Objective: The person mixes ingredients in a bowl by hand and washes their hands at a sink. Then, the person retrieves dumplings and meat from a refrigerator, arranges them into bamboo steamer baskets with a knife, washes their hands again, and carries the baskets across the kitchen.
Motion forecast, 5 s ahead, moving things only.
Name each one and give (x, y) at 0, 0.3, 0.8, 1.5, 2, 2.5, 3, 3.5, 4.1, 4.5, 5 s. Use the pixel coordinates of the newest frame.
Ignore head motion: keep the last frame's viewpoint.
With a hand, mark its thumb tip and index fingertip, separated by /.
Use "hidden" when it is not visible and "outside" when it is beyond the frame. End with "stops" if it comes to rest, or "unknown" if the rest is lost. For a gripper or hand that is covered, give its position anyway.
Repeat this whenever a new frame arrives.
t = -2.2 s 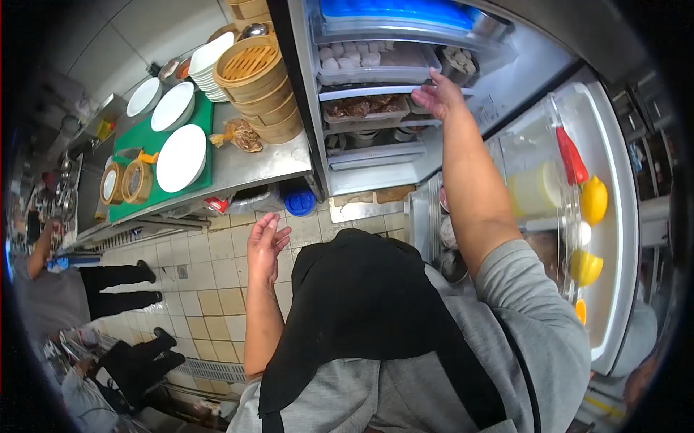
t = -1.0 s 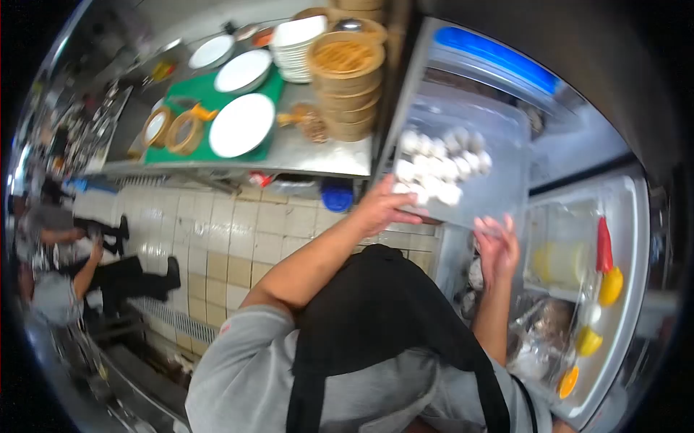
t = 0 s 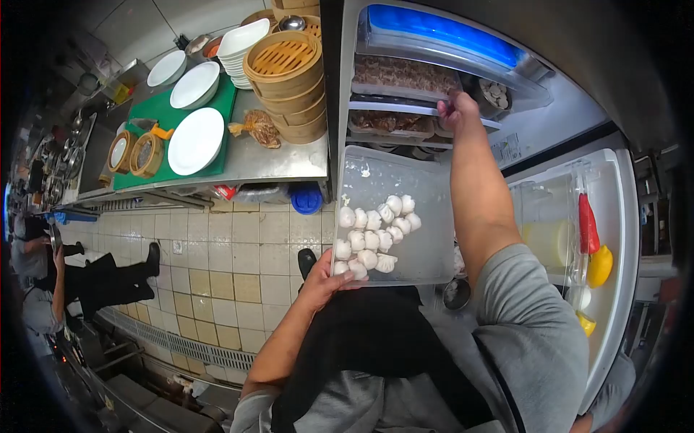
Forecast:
clear tray of white dumplings: (395, 219) (398, 218) (397, 215) (362, 168) (419, 93) stops
clear tray of pork dumplings: (403, 79) (405, 80) (408, 79) (437, 189) (442, 227) (359, 256) (255, 279) (188, 300) (203, 312) (214, 310) (227, 306)
left hand: (354, 274)/(353, 247) (360, 274)/(358, 247) (358, 270)/(359, 244) (347, 216)/(353, 193) (367, 131)/(394, 139) (311, 302)/(320, 270) (244, 335)/(243, 305) (197, 351)/(194, 329) (204, 351)/(200, 331) (213, 349)/(207, 328) (221, 336)/(218, 316)
right hand: (450, 89)/(448, 92) (462, 84)/(456, 84) (445, 88)/(443, 88) (501, 275)/(498, 272) (493, 295)/(487, 268) (419, 304)/(424, 274) (336, 265)/(321, 263) (235, 282)/(232, 276) (249, 287)/(244, 282) (259, 288)/(254, 285) (265, 294)/(268, 275)

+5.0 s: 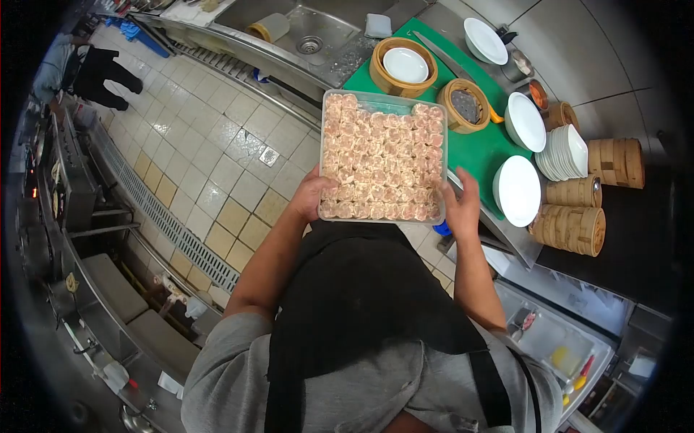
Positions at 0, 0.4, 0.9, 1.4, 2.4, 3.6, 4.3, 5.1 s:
clear tray of pork dumplings: (384, 158) (382, 156) (376, 151) (372, 149) (377, 145) (409, 176) (396, 173) (336, 187)
pork dumpling: hidden hidden hidden hidden (352, 96) (425, 291) (377, 293) (360, 266)
left hand: (336, 182)/(344, 161) (335, 166)/(338, 155) (336, 165)/(340, 155) (334, 163)/(338, 152) (332, 151)/(340, 144) (358, 139)/(380, 142) (364, 134)/(390, 138) (309, 163)/(334, 164)
right hand: (444, 182)/(454, 171) (356, 107)/(363, 106) (346, 92)/(351, 104) (345, 85)/(349, 97) (351, 100)/(357, 80) (416, 282)/(431, 269) (369, 292)/(387, 290) (349, 259)/(377, 257)

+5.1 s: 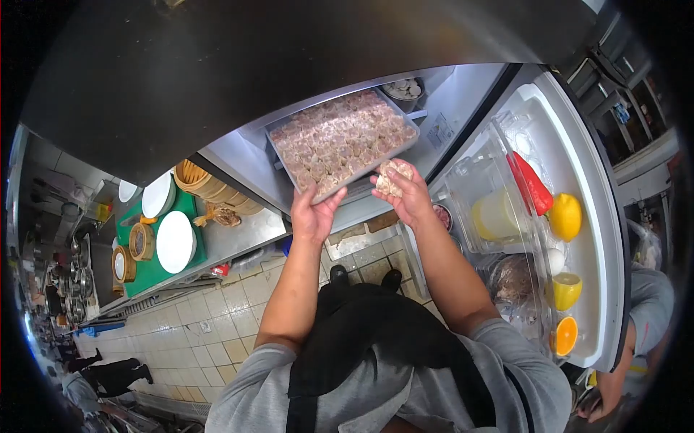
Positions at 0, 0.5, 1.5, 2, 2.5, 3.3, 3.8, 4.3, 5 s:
clear tray of pork dumplings: (342, 141) (328, 125) (333, 124) (333, 124) (333, 124) hidden hidden hidden hidden
refrigerator door: (526, 227) (526, 227) (526, 227) (526, 227) (451, 253) hidden hidden hidden hidden
pork dumpling: (397, 171) (443, 251) (485, 347) hidden hidden (136, 307) (108, 281) (104, 273) (117, 234)
pork dumpling: hidden hidden hidden hidden hidden hidden (121, 289) (110, 279) (118, 275)
pork dumpling: hidden hidden hidden hidden hidden hidden (111, 301) (98, 286) (104, 282)
left hand: (309, 182)/(316, 172) (296, 160)/(301, 153) (309, 152)/(312, 154) (310, 291)/(307, 291) (278, 340)/(282, 334) (120, 307)/(131, 305) (102, 300)/(107, 292) (97, 285)/(97, 277) (103, 279)/(103, 273)
right hand: (390, 171)/(392, 162) (410, 283)/(415, 279) (480, 343)/(483, 341) (508, 301)/(515, 287) (410, 357)/(406, 341) (124, 318)/(124, 309) (100, 284)/(102, 285) (94, 280)/(98, 275) (111, 241)/(111, 230)

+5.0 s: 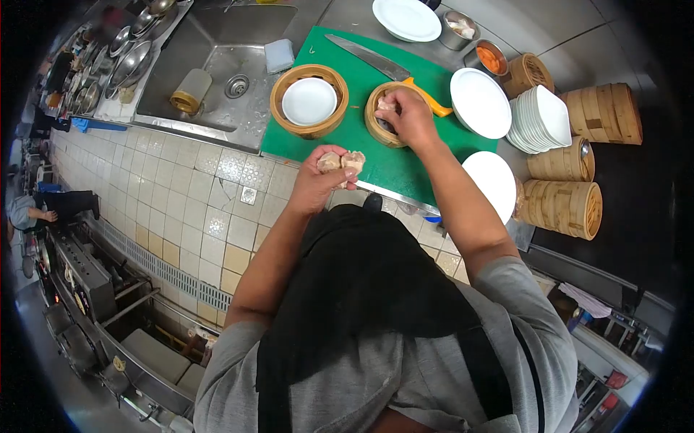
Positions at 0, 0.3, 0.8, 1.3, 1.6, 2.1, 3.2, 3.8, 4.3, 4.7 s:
bamboo steamer with white dish: (309, 101) (309, 101) (309, 101) (309, 101) (309, 101) (309, 101) (309, 101) (318, 82) (335, 58) (335, 58)
plastic bag of marinated meat: (510, 198) (510, 198) (510, 198) (510, 198) (510, 198) (510, 198) (510, 198) (534, 228) (378, 182) (278, 143)
pork dumpling: (352, 161) (369, 155) (394, 119) (401, 118) stops
pork dumpling: (329, 162) (343, 154) (348, 136) (390, 141) (396, 152) (411, 98) stops
pork dumpling: hidden hidden (362, 155) (368, 138) (374, 144) (360, 144) (421, 116) stops
left hand: (350, 169)/(345, 153) (365, 157)/(361, 148) (354, 130)/(359, 124) (374, 147)/(375, 127) (376, 151)/(376, 133) (358, 151)/(362, 131) (325, 172)/(326, 152) (293, 116)/(285, 105) (334, 175)/(340, 185) (284, 157)/(288, 162)
right hand: (382, 113)/(391, 99) (377, 163)/(377, 144) (396, 134)/(402, 114) (386, 152)/(386, 128) (392, 156)/(396, 138) (414, 107)/(417, 94) (529, 190)/(531, 180) (547, 228)/(547, 222) (401, 198)/(398, 186) (365, 130)/(361, 118)

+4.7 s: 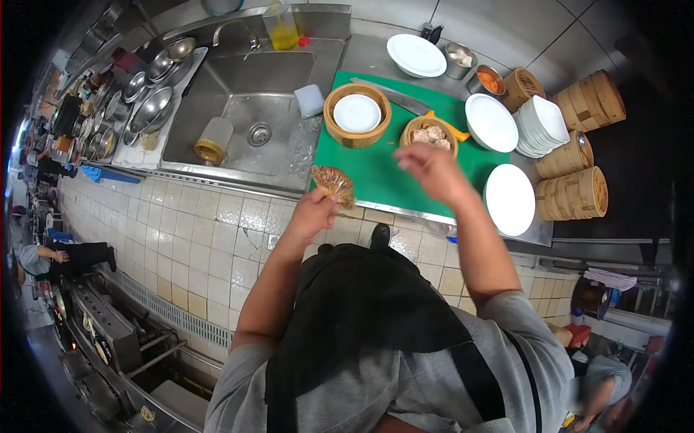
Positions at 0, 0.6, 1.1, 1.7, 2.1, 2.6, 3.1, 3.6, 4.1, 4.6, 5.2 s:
plastic bag of marinated meat: (333, 184) (348, 166) (338, 163) (365, 155) (358, 158) (355, 164) stops
knife with orange handle: (423, 109) (419, 110) (419, 105) (441, 91) (374, 182) (361, 185) (395, 217) (480, 259) (525, 277) (480, 248) (468, 199)
knotted end of plastic bag: hidden hidden hidden hidden hidden hidden (351, 164) (315, 247) (453, 232) (422, 259) (422, 259)
left hand: (339, 195)/(341, 200) (338, 172)/(336, 176) (327, 164)/(328, 166) (353, 162)/(348, 163) (337, 177)/(331, 172) (334, 179)/(329, 174) (329, 182)/(325, 178) (334, 261)/(332, 258) (466, 233)/(463, 227) (337, 273)/(334, 263) (309, 264)/(307, 256)
right hand: (407, 166)/(402, 156) (445, 124)/(438, 118) (431, 117)/(436, 110) (451, 111)/(454, 107) (389, 199)/(383, 171) (375, 213)/(367, 184) (411, 249)/(402, 221) (494, 292)/(497, 269) (528, 308)/(536, 287) (492, 278)/(495, 257) (463, 232)/(470, 212)

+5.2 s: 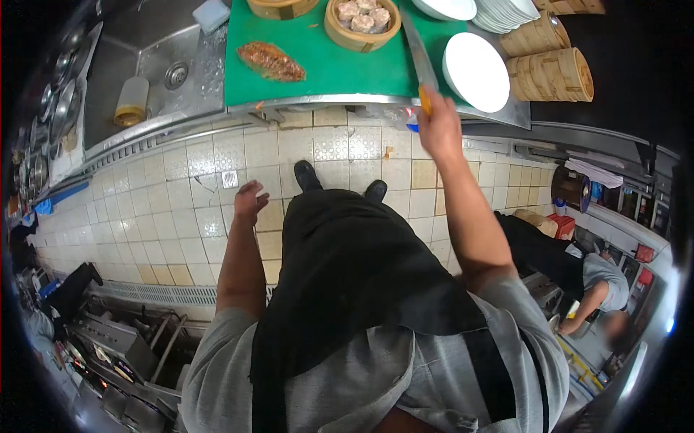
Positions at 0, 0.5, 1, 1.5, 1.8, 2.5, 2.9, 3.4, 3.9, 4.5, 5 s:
plastic bag of marinated meat: (271, 62) (271, 62) (271, 62) (271, 62) (271, 62) (271, 62) (271, 62) (267, 59) outside outside outside
knife with orange handle: (424, 76) (408, 24) stops
knotted end of plastic bag: (387, 153) (387, 153) (387, 153) (389, 150) (378, 168) hidden hidden hidden hidden hidden hidden
left hand: (259, 188)/(256, 179) (284, 231)/(281, 226) (347, 214)/(347, 212) (337, 213)/(334, 209) (344, 210)/(342, 208) (304, 245)/(300, 241) (253, 173)/(243, 156) (258, 49)/(243, 45) outside outside outside
right hand: (423, 112)/(427, 87) (407, 174)/(407, 164) (400, 196)/(403, 186) (381, 164)/(381, 155) (382, 175)/(382, 174) (400, 167)/(398, 158) (344, 138)/(349, 105) (272, 76)/(272, 40) outside outside outside

